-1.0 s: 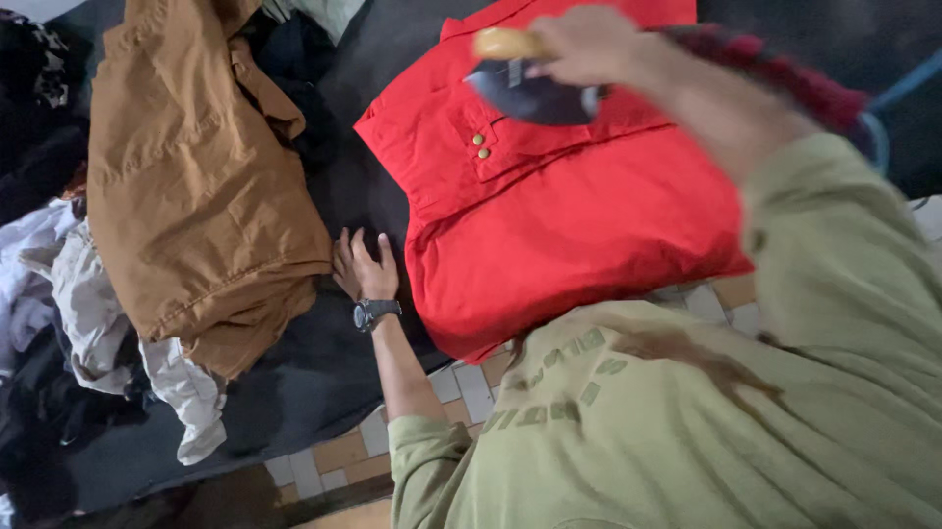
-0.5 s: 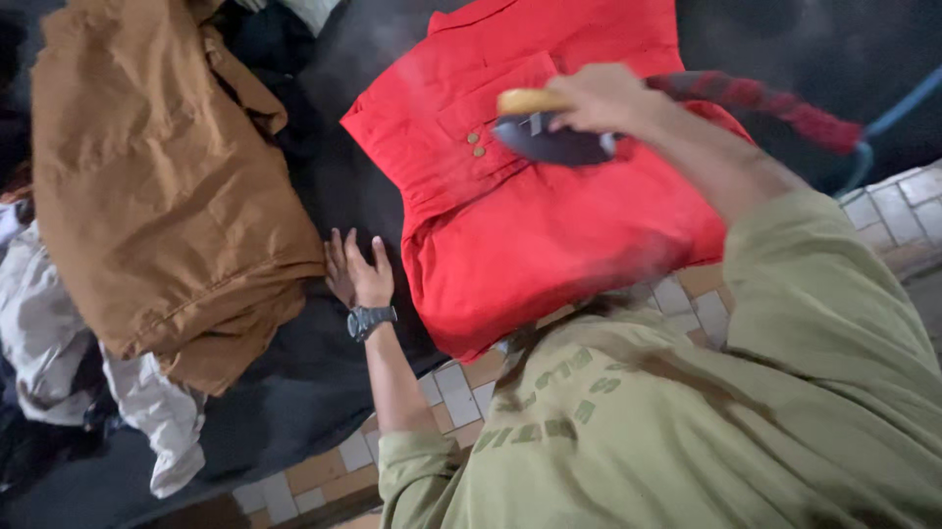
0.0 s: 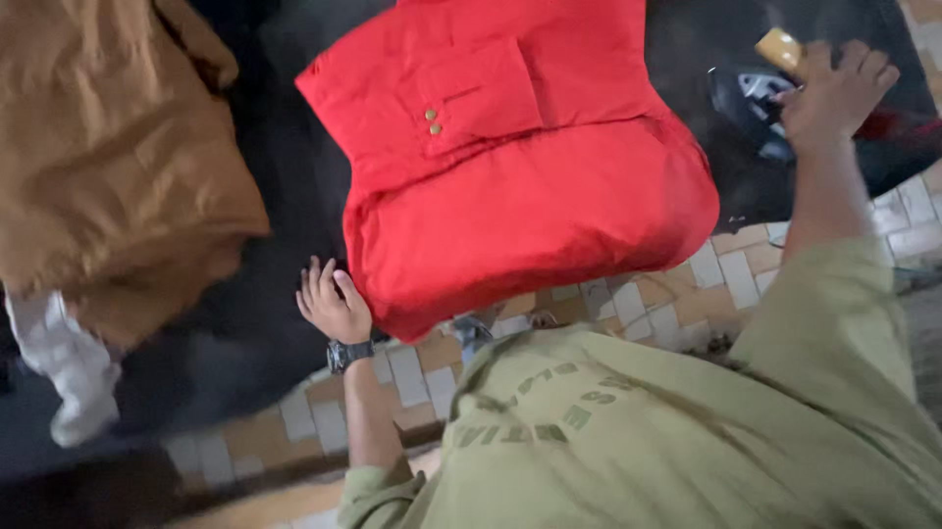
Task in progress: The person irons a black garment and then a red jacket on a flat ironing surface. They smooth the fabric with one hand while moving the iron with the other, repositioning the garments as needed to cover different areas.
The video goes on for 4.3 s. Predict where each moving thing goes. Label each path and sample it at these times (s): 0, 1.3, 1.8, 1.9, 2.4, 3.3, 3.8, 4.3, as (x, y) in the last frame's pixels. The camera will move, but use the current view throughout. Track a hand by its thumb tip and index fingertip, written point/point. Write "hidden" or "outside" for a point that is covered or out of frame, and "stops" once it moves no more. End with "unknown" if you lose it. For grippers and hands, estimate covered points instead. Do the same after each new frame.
steam iron with wooden handle: (774, 100) (816, 54) (816, 54) (816, 54) (816, 54) (795, 69) (789, 84) (674, 139)
red jacket: (508, 169) (537, 89) (480, 76) (478, 78) (494, 97) (496, 116) (503, 116) (507, 113)
left hand: (342, 268)/(332, 257) (140, 100)/(219, 104) (325, 207)/(331, 211) (321, 199)/(325, 205) (313, 213)/(316, 222) (338, 250)/(334, 249) (338, 254)/(344, 256) (432, 121)/(416, 103)
right hand: (761, 99)/(807, 61) outside (673, 47)/(667, 63) (673, 38)/(671, 60) (685, 98)/(683, 114) (818, 67)/(840, 52) (786, 90)/(823, 71) (671, 154)/(695, 143)

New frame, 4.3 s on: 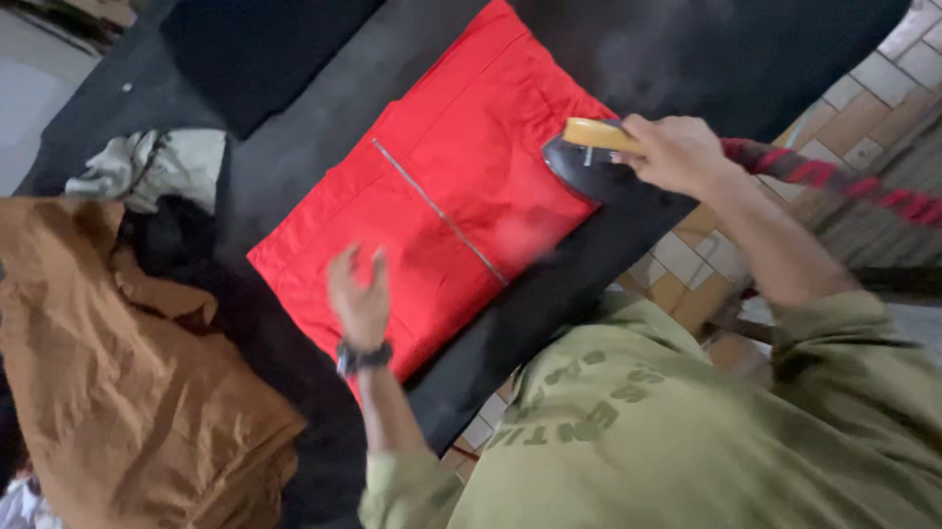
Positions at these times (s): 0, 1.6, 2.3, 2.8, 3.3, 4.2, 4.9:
steam iron with wooden handle: (603, 162) (478, 24) (545, 249) (465, 235) (353, 163) (308, 231) (300, 275)
left hand: (383, 256)/(362, 250) (348, 406)/(361, 407) (351, 386)/(365, 392) (312, 276)/(320, 295) (319, 288)/(320, 300) (372, 326)/(346, 301) (383, 382)/(394, 379)
right hand: (614, 160)/(632, 137) (461, 28)/(454, 7) (551, 228)/(551, 206) (493, 202)/(489, 175) (370, 141)/(375, 111) (303, 210)/(299, 183) (294, 259)/(280, 236)

